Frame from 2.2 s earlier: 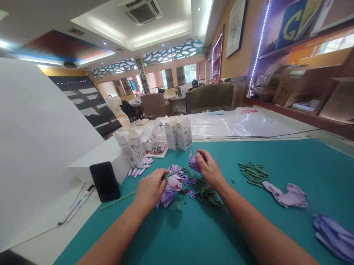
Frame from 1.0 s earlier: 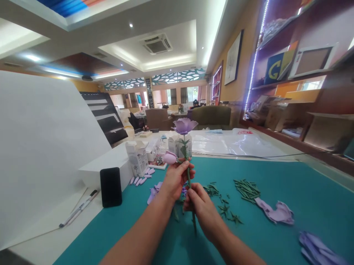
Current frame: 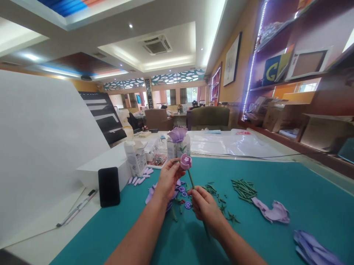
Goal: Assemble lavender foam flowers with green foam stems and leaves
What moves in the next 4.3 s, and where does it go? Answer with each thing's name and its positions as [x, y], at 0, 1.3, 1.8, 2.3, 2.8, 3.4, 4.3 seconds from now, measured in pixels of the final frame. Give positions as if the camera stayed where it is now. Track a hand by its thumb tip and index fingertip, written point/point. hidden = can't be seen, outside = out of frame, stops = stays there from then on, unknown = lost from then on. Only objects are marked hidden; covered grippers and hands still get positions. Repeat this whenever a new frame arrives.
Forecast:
lavender flower with pink bud on green stem: [185, 162] [179, 165] [184, 163] [183, 163] [184, 162] [231, 148] [334, 170]
left hand: [182, 162]/[180, 160] [182, 164]/[183, 159] [179, 163]/[174, 160] [183, 165]/[178, 162] [183, 164]/[179, 161] [187, 178]/[185, 178] [194, 188]/[191, 185]
right hand: [190, 188]/[189, 195] [187, 191]/[185, 200] [190, 189]/[189, 197] [189, 189]/[187, 197] [191, 188]/[187, 196] [238, 172]/[236, 177] outside

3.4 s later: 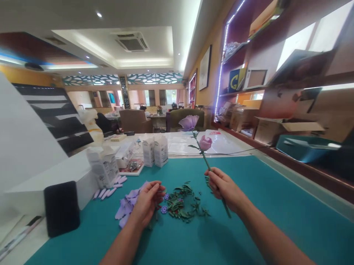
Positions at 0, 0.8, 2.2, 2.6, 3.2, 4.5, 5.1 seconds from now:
lavender flower with pink bud on green stem: [201, 149] [272, 161] [284, 175] stops
left hand: [161, 184]/[159, 183] [169, 192]/[166, 190] unknown
right hand: [206, 171]/[206, 176] [292, 183]/[291, 186] [313, 195]/[312, 197] [321, 197]/[322, 199] [310, 190]/[315, 198] [216, 191]/[213, 193] [183, 191]/[185, 191]

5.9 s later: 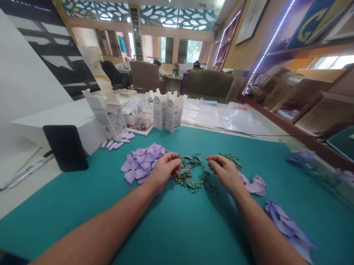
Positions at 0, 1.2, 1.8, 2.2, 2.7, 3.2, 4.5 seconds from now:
short green stem segment: [178, 163] [180, 167] [186, 172] [186, 171] [187, 171] [187, 172] [189, 169]
left hand: [183, 161]/[181, 160] [184, 166]/[183, 165] [186, 174]/[189, 173] [187, 173]/[190, 174] [187, 173]/[190, 175] [187, 174]/[191, 177] [189, 171]/[191, 172]
right hand: [208, 161]/[206, 161] [193, 173]/[192, 175] [193, 168]/[191, 170] [194, 169]/[191, 171] [193, 171]/[191, 173] [193, 171]/[191, 175] [221, 158]/[217, 160]

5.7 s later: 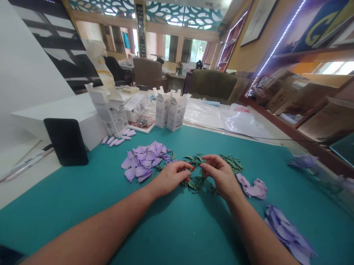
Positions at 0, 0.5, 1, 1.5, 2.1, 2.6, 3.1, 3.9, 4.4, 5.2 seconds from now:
short green stem segment: [189, 170] [189, 170] [189, 171] [189, 172] [189, 173] [187, 172] [187, 170] [183, 161] stops
short green stem segment: [203, 163] [200, 166] [199, 166] [198, 168] [196, 170] [193, 170] [194, 164] [189, 154] stops
left hand: [191, 173]/[194, 170] [191, 173]/[195, 171] [190, 174]/[194, 171] [190, 174]/[194, 175] [190, 175]/[193, 178] [189, 174]/[192, 177] [189, 170]/[193, 172] [184, 163]/[188, 162] [185, 163]/[185, 165] [185, 162]/[185, 165]
right hand: [201, 164]/[203, 160] [203, 161]/[205, 163] [203, 160]/[205, 165] [201, 162]/[205, 167] [198, 164]/[203, 169] [197, 163]/[200, 168] [201, 164]/[200, 162] [202, 172]/[195, 167] [212, 187]/[210, 175] [196, 179]/[198, 187]

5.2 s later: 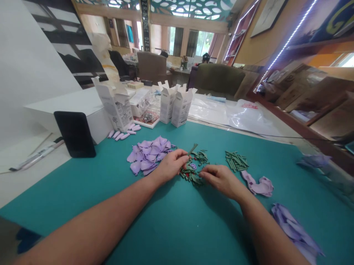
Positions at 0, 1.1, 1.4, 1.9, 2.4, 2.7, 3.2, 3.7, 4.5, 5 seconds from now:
right hand: [200, 174]/[202, 182] [202, 170]/[196, 169] [206, 172]/[198, 173] [200, 173]/[189, 170] [197, 173]/[190, 177] [195, 176]/[183, 173] [201, 171]/[193, 174] [193, 175]/[191, 177] [193, 176]/[193, 180] [195, 174]/[194, 177]

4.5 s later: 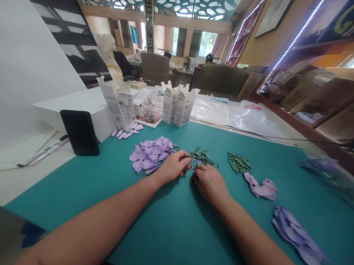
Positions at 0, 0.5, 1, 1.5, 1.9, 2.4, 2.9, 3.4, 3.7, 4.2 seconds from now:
short green stem segment: [191, 157] [191, 157] [193, 159] [194, 165] stops
short green stem segment: [196, 150] [197, 152] [200, 156] [200, 163] [200, 163] [200, 164] [200, 164] [200, 161] [199, 164] [198, 165]
small green leaf sprig: hidden [195, 168] [204, 167] [205, 170] [205, 171] [204, 171] [204, 171] [203, 169] [202, 171] [201, 173]
left hand: [192, 160]/[191, 162] [191, 161]/[193, 162] [194, 163]/[197, 165] [196, 166]/[198, 170] [196, 166]/[197, 172] [197, 167]/[197, 174] [196, 167]/[195, 175] [195, 167]/[198, 171] [197, 167]/[195, 175] [196, 167]/[193, 175]
right hand: [195, 176]/[195, 181] [197, 174]/[196, 177] [204, 161]/[204, 162] [206, 158]/[207, 163] [205, 159]/[206, 163] [204, 160]/[205, 164] [203, 161]/[204, 165] [204, 159]/[205, 159] [202, 162]/[203, 164] [200, 162]/[201, 166]

